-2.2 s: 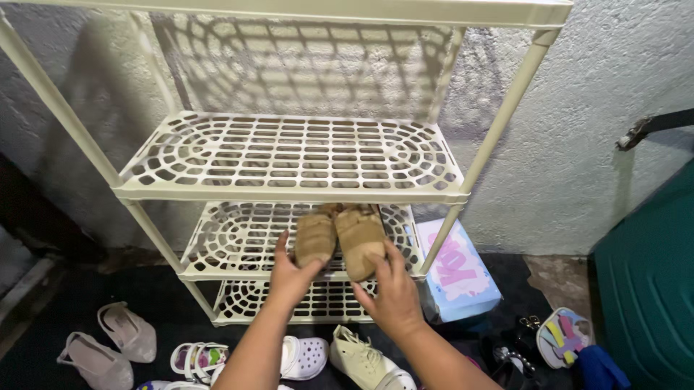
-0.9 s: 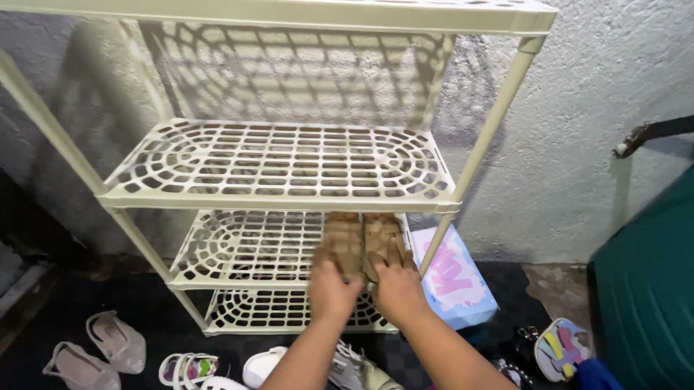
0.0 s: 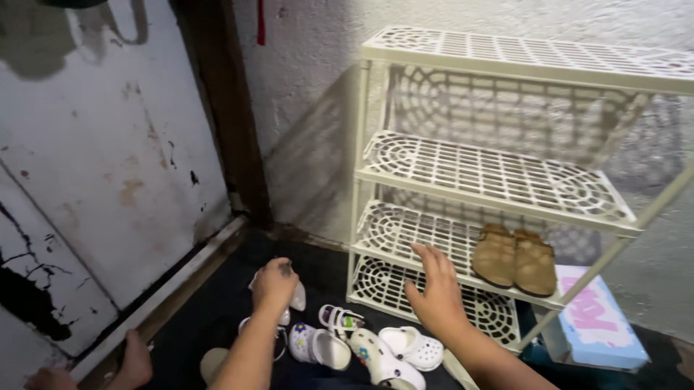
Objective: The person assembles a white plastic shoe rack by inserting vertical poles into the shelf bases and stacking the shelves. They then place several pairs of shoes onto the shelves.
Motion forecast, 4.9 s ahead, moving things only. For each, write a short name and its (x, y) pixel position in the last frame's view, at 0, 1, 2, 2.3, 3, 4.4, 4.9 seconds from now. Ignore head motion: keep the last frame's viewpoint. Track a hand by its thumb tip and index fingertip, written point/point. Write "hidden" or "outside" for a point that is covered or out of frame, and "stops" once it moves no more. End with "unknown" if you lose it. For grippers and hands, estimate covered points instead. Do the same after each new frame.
black shoe with white straps: (266, 339) (288, 307) outside outside (508, 267) (547, 243) (612, 203)
left hand: (293, 276)/(286, 260) (290, 299)/(287, 297) (614, 236)/(589, 213) (641, 287)/(626, 258) (483, 294)/(475, 261) (527, 257)/(515, 256) (466, 230)/(467, 196)
right hand: (410, 284)/(415, 246) (402, 279)/(400, 264) outside outside (497, 323)/(502, 284) (540, 298)/(548, 261) (588, 255)/(610, 218)

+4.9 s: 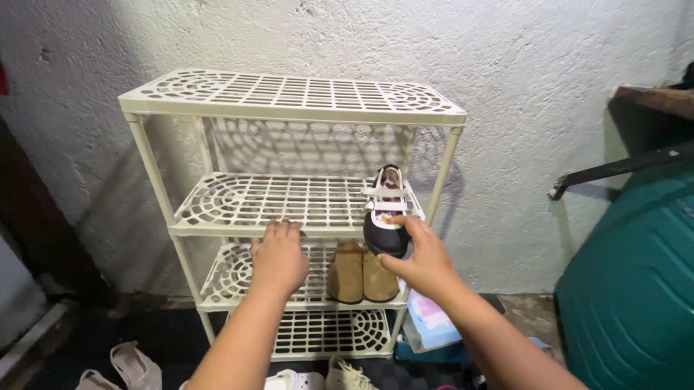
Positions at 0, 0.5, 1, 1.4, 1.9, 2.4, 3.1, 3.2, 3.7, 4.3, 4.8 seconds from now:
black shoe with white straps: (387, 211) (368, 197) (367, 196) stops
black shoe with white straps: outside outside outside outside outside (223, 376) (247, 339) (252, 332) (342, 307) (479, 297) (457, 328)
left hand: (299, 257)/(294, 224) (298, 258)/(296, 227) (305, 265)/(300, 227) (222, 307)/(219, 278) (112, 378)/(115, 363) outside/(226, 381) (228, 356)/(235, 346) (230, 347)/(242, 332) (326, 263)/(304, 225) (409, 254)/(404, 218) (407, 311)/(387, 254)
right hand: (383, 258)/(393, 222) (366, 234)/(374, 199) (369, 232)/(376, 202) (360, 241)/(365, 213) (287, 283)/(283, 265) (343, 289)/(341, 276) (368, 300)/(364, 288) (360, 303)/(356, 290) (333, 353)/(369, 266) (442, 340)/(458, 296) (455, 333)/(467, 278)

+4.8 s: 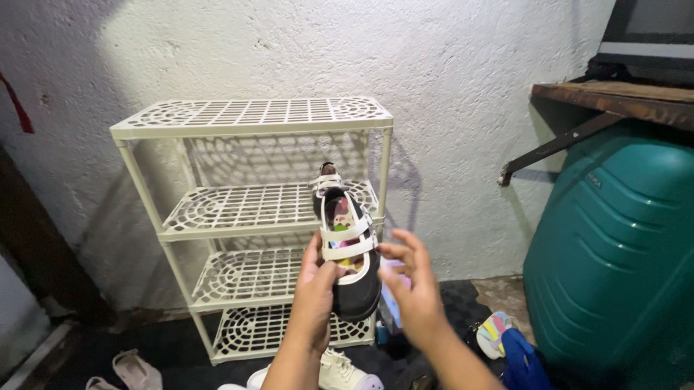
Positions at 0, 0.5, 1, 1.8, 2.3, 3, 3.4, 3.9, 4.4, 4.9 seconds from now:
black shoe with white straps: (349, 252) (330, 255) (331, 255) (345, 248) (364, 241) (371, 208) (353, 187) stops
left hand: (342, 265)/(331, 227) (323, 253)/(319, 224) (323, 254)/(319, 221) (338, 246)/(326, 221) (362, 243)/(344, 223) (345, 220)/(329, 194) (333, 222)/(317, 196) (333, 222)/(317, 198) (333, 222)/(317, 198) (334, 225)/(311, 194)
right hand: (377, 278)/(388, 238) (372, 236)/(365, 212) (388, 221)/(384, 212) (377, 246)/(370, 229) (389, 250)/(394, 235) (367, 254)/(382, 226) (345, 230)/(359, 200) (343, 218)/(359, 194) (346, 221)/(356, 190) (346, 218)/(351, 187)

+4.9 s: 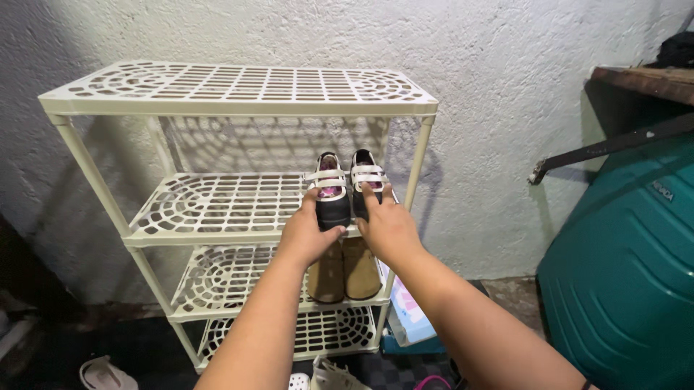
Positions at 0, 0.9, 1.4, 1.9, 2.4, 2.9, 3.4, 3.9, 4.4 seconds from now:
left hand: (342, 231)/(314, 188) (343, 228)/(318, 191) (340, 227)/(316, 192) (339, 228)/(318, 194) (338, 229)/(322, 196) (344, 233)/(318, 192) (240, 276)/(236, 252) (127, 389)/(100, 370) outside
right hand: (359, 223)/(366, 183) (362, 236)/(371, 193) (373, 251)/(372, 209) (373, 253)/(370, 209) (369, 230)/(371, 201) (368, 236)/(373, 203) (284, 296)/(285, 252) (183, 358)/(179, 328) (199, 348)/(193, 333)

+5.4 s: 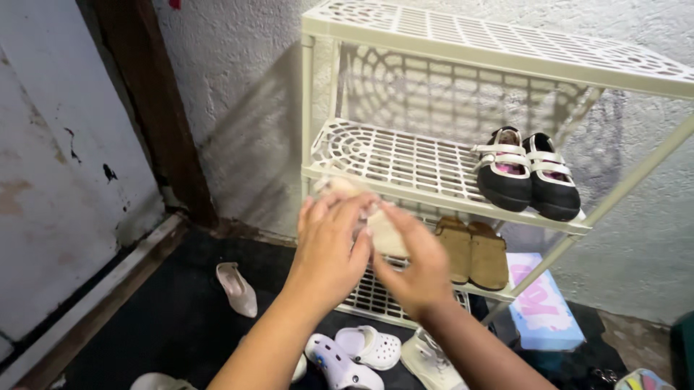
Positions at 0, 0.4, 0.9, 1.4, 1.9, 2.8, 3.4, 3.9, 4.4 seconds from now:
beige slingback heel: (369, 219) (388, 161) (371, 156) (371, 156) (371, 156) (371, 156) (370, 148) (388, 152) (391, 172)
beige slingback heel: (236, 289) (236, 289) (236, 289) (245, 277) (266, 273) (517, 237) (451, 154) (446, 159) (434, 170)
left hand: (365, 230)/(369, 196) (300, 238)/(294, 215) (263, 288)/(258, 277) (265, 307)/(258, 289) (280, 281)/(271, 267) (489, 221)/(488, 197) (395, 189)/(363, 149) (403, 200)/(372, 143) (393, 223)/(379, 165)
right hand: (373, 254)/(388, 206) (387, 195)/(404, 177) (329, 259)/(325, 250) (330, 274)/(324, 260) (341, 265)/(337, 252) (467, 260)/(467, 191) (428, 191)/(447, 156) (432, 201)/(464, 147) (424, 210)/(438, 171)

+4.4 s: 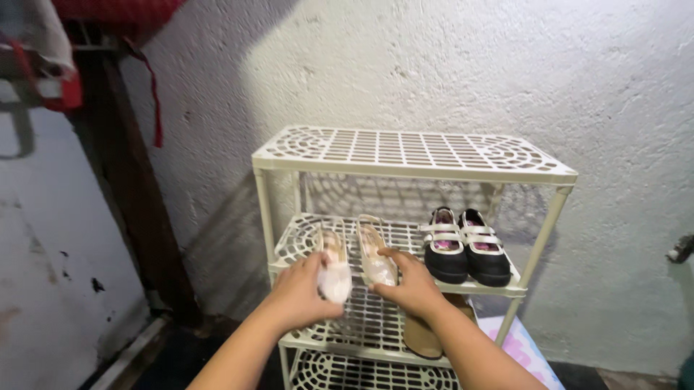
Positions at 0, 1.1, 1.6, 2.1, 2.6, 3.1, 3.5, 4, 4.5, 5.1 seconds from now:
beige slingback heel: (333, 265) (304, 197) (320, 123) (292, 126) (291, 125) (278, 123) stops
beige slingback heel: (375, 255) (375, 255) (375, 255) (375, 255) (375, 255) (367, 251) (374, 252) (349, 229) (337, 213) (350, 107)
left hand: (339, 310)/(326, 258) (316, 262)/(291, 175) (268, 195)/(259, 155) (272, 186)/(270, 152) (278, 185)/(270, 157) (269, 211)/(260, 152) (300, 244)/(275, 188) (315, 222)/(320, 195) (300, 199)/(273, 172) (273, 183)/(269, 143)
right hand: (373, 290)/(382, 253) (320, 261)/(335, 199) (321, 172)/(348, 127) (299, 150)/(316, 119) (298, 149)/(321, 100) (362, 275)/(354, 246) (384, 296)/(370, 261) (380, 311)/(377, 248) (379, 328)/(368, 238) (349, 162)/(340, 126)

